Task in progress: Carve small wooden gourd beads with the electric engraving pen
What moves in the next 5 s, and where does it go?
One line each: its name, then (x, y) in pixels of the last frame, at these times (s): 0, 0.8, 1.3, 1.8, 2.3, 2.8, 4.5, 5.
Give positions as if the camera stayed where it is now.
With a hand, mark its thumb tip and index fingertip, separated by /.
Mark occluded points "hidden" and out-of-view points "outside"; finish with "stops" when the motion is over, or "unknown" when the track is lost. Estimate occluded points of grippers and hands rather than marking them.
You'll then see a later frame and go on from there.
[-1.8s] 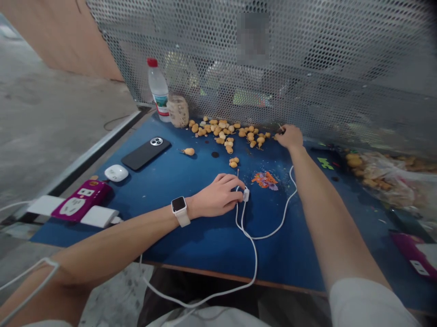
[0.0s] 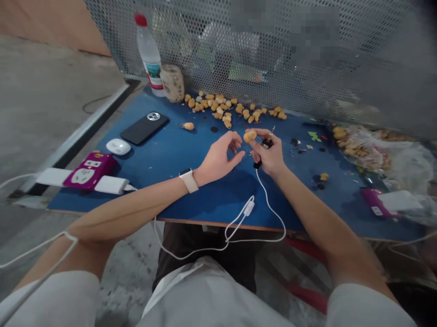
black electric engraving pen: (264, 148) (262, 153) (257, 146) (255, 149) (252, 147) (262, 144) (269, 152) (267, 152)
small tan gourd bead: (250, 136) (229, 133) (228, 142) (229, 145) (229, 142) (230, 146) hidden hidden
left hand: (241, 153)/(243, 148) (237, 137)/(229, 131) (237, 145)/(229, 139) (233, 146)/(231, 142) (232, 146)/(231, 143) (231, 153)/(233, 148) (235, 98)/(234, 92) (198, 106)/(198, 102)
right hand: (248, 139)/(249, 134) (251, 147)/(257, 143) (250, 147)/(250, 144) (246, 148)/(246, 147) (243, 148)/(253, 142) (250, 149)/(253, 132) (254, 138)/(250, 149) (252, 139)/(249, 149)

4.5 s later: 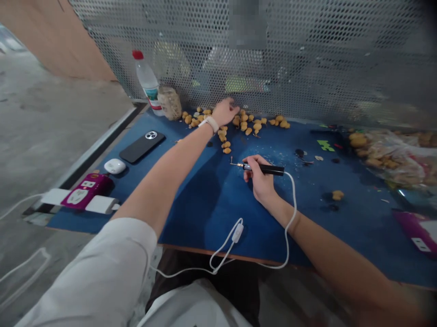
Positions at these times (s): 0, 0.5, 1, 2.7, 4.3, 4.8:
left hand: (233, 110)/(232, 105) (197, 121)/(198, 117) (206, 122)/(207, 119) (207, 123)/(209, 116) (212, 108)/(210, 104) (224, 109)/(219, 107)

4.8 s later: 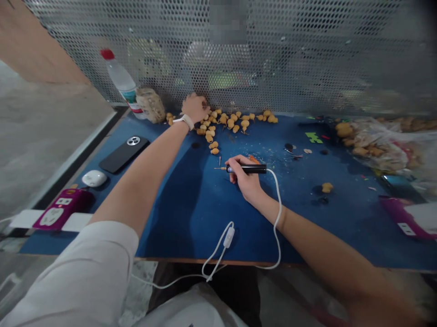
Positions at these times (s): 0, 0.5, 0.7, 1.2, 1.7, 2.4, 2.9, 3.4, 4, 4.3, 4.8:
black electric engraving pen: (247, 169) (246, 169) (247, 168) (255, 165) (244, 175) (235, 178) (238, 184) stops
small tan gourd bead: hidden hidden (220, 108) (227, 124) (219, 173) (221, 173) (221, 179) (223, 174) (222, 175) (221, 177) (221, 174)
left hand: (210, 108)/(205, 106) (222, 115)/(218, 112) (223, 108)/(219, 107) (223, 128)/(222, 123) (214, 169)/(218, 168) (213, 173)/(214, 176) (211, 178)/(211, 186) (212, 177)/(216, 175) (213, 176)/(216, 178) (212, 177)/(214, 181) (209, 174)/(213, 180)
right hand: (227, 156)/(226, 168) (226, 156)/(225, 168) (226, 156)/(226, 168) (235, 153)/(237, 149) (222, 170)/(224, 164) (214, 180)/(217, 174) (216, 187)/(216, 174) (216, 184)/(219, 171) (219, 181)/(218, 178) stops

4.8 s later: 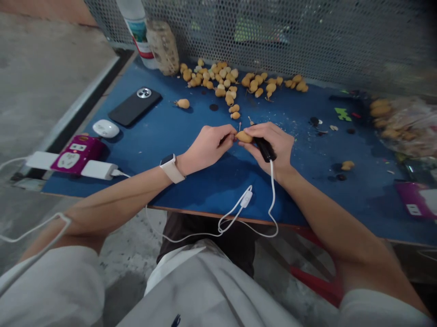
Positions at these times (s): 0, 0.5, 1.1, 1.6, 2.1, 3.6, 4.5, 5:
black electric engraving pen: (264, 146) (261, 146) (264, 145) (271, 141) (265, 143) (265, 140) (257, 148) (255, 152)
small tan gourd bead: (244, 136) (243, 136) (245, 136) (251, 133) (246, 136) (249, 131) (241, 140) (238, 146)
left hand: (229, 137)/(232, 144) (230, 137)/(232, 145) (233, 138)/(235, 147) (241, 136)/(239, 146) (242, 136)/(231, 150) (111, 127)/(186, 138) (230, 140)/(224, 145) (224, 142)/(224, 150)
right hand: (238, 143)/(241, 138) (239, 142)/(240, 139) (240, 141)/(242, 137) (243, 138)/(250, 134) (241, 139)/(243, 137) (241, 137)/(248, 128) (235, 144)/(236, 138) (233, 151)/(235, 144)

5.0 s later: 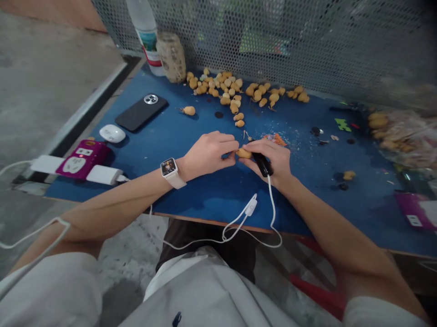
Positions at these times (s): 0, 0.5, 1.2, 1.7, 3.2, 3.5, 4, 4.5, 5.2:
black electric engraving pen: (260, 161) (262, 160) (257, 163) (260, 156) (284, 132) (286, 132) (297, 128) (300, 126) (296, 130)
small tan gourd bead: (243, 153) (245, 152) (241, 154) (245, 146) hidden (247, 219) (245, 219) hidden hidden
left hand: (230, 150)/(229, 157) (232, 153)/(232, 157) (228, 153)/(226, 158) (238, 152)/(248, 143) (249, 231)/(243, 219) (249, 230)/(240, 223) (244, 226)/(238, 219) (244, 229)/(236, 228) (247, 227)/(238, 225)
right hand: (238, 159)/(240, 152) (238, 158)/(240, 149) (238, 158)/(237, 151) (241, 149)/(242, 143) (287, 122)/(265, 128) (294, 116)/(271, 128) (313, 107)/(285, 121) (274, 122)/(282, 134) (278, 119)/(279, 136)

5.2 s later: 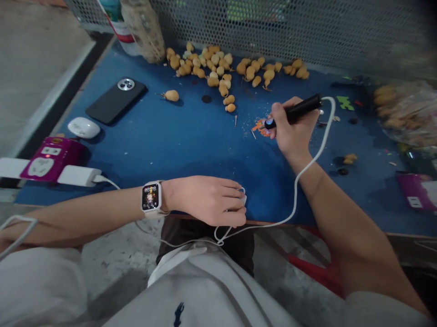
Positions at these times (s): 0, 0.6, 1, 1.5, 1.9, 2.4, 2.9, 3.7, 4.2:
black electric engraving pen: (292, 112) (294, 108) (260, 134) (266, 135) (260, 134) (259, 133) (273, 128) (270, 130) (263, 135)
white cable with inline switch: (243, 196) (238, 181) stops
small tan gourd bead: hidden (237, 168) (218, 134) (215, 133) hidden hidden hidden hidden hidden
left hand: (240, 221)/(231, 220) (238, 171)/(236, 166) (218, 135)/(222, 131) (220, 138)/(225, 126) (236, 128)/(234, 130) (234, 122)/(228, 127) (236, 129)/(230, 134) (235, 135)/(231, 140) (241, 137)/(229, 140)
right hand: (271, 98)/(273, 119) (289, 91)/(278, 104) (244, 135)/(248, 131) (254, 136)/(257, 137) (238, 128)/(239, 129) (241, 128)/(240, 126) (279, 107)/(259, 121) (275, 111)/(255, 127) (264, 114)/(247, 131)

